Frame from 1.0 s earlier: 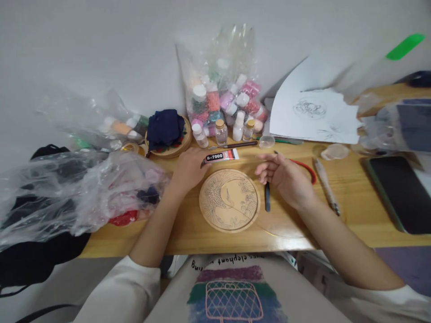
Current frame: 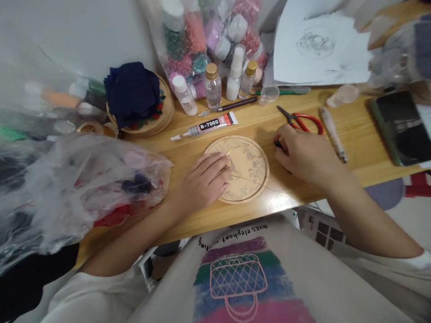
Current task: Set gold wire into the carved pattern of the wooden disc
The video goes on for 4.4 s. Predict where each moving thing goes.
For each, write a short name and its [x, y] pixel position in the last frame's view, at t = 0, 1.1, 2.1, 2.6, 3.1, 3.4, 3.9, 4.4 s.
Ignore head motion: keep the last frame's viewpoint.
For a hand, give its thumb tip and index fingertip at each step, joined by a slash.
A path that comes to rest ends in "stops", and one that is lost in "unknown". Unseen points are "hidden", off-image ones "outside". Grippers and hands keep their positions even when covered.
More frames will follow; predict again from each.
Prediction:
black tweezers: [279, 145] [289, 186] [270, 199] [256, 199] [310, 201] [359, 183] [386, 161] [410, 167]
carved wooden disc: [236, 169] [237, 177] stops
thin gold wire: [269, 188] [257, 185] [255, 186] [251, 185] [258, 185] [261, 187] [317, 185] [326, 177]
left hand: [227, 182]/[231, 171] [236, 209]/[233, 182] [242, 215]/[236, 184] [243, 215]/[235, 184] [225, 190]/[215, 152] [230, 202]/[224, 158] [226, 196]/[229, 166] [229, 202]/[234, 179]
right hand: [280, 149]/[276, 142] [282, 192]/[281, 177] [254, 191]/[251, 189] [245, 189]/[244, 179] [306, 189]/[296, 177] [349, 167]/[337, 176] [361, 153]/[372, 150] [389, 157]/[398, 149]

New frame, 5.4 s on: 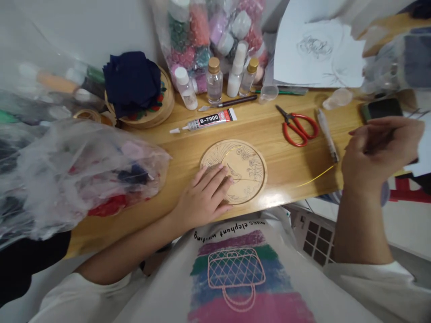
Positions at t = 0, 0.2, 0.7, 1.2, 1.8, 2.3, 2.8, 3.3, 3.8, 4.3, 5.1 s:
black tweezers: hidden hidden [353, 126] [302, 199] [258, 202] [252, 198] [245, 199] [245, 198] [245, 197] [248, 204] [264, 193]
thin gold wire: [315, 178] [313, 174] [297, 177] [272, 178] [237, 180] [236, 175] [234, 174] [233, 173] [233, 174] [235, 172] [233, 176]
left hand: [231, 202]/[231, 180] [233, 204]/[231, 180] [236, 204]/[231, 180] [235, 203]/[232, 179] [234, 201]/[232, 178] [233, 202]/[232, 177] [233, 201]/[232, 178] [234, 202]/[231, 179] [233, 201]/[232, 181] [224, 200]/[232, 185] [216, 189]/[228, 174]
right hand: [357, 135]/[369, 127] [357, 125]/[360, 115] [337, 123]/[338, 109] [307, 191]/[273, 179] [241, 195]/[241, 184] [238, 188]/[242, 177] [236, 186]/[236, 175] [235, 187]/[232, 173] [238, 187]/[228, 172] [240, 192]/[234, 178] [252, 191]/[249, 185]

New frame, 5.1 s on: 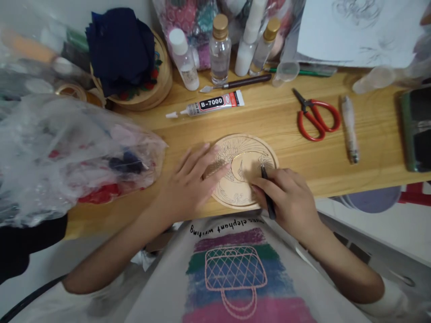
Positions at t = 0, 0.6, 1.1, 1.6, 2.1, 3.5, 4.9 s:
black tweezers: [268, 191] [266, 192] [268, 186] [263, 184] [263, 189] [262, 187] [259, 189]
left hand: [214, 183]/[229, 168] [243, 203]/[238, 178] [242, 201]/[237, 178] [242, 201]/[237, 177] [237, 202]/[237, 177] stops
right hand: [255, 188]/[251, 180] [254, 186]/[249, 178] [255, 180]/[251, 174] [261, 177]/[248, 172] [262, 180]/[253, 180] [258, 181]/[253, 182] [256, 187]/[245, 180]

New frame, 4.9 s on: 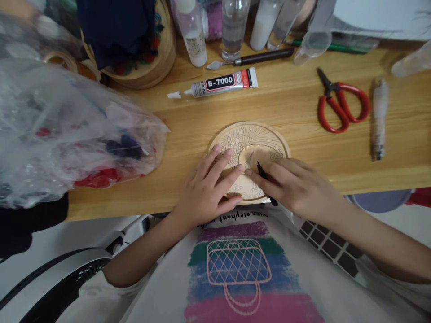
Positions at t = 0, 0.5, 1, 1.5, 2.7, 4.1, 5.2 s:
right hand: [264, 181]/[251, 172] [268, 180]/[252, 173] [266, 181]/[249, 172] [263, 181]/[250, 173] [269, 185]/[253, 175] [267, 177]/[258, 175] [263, 162]/[262, 166]

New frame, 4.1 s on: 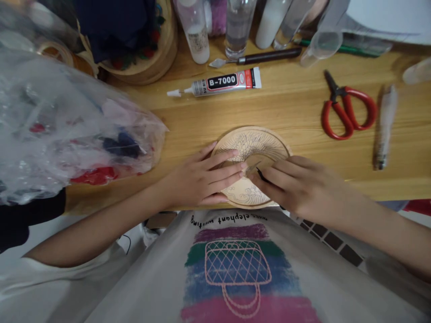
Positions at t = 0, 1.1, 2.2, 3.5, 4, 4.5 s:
right hand: [265, 183]/[256, 179] [262, 167]/[261, 170] [258, 169]/[260, 173] [256, 169]/[257, 173] stops

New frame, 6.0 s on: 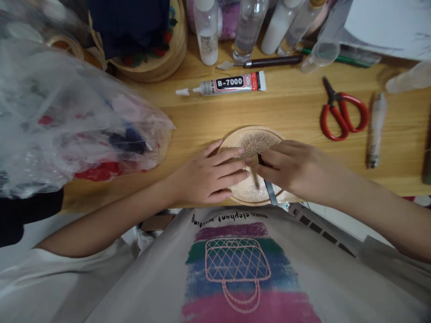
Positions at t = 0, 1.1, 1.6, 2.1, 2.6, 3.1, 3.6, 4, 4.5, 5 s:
black tweezers: [267, 180] [273, 176] [281, 180] [272, 183] stops
right hand: [262, 166]/[259, 171] [279, 165]/[267, 167] [280, 170]/[272, 172] [280, 169]/[263, 170] [274, 164]/[267, 175] [272, 164]/[264, 177] [274, 166]/[265, 175] [271, 164]/[263, 176] [269, 161]/[264, 175] [269, 163]/[266, 172]

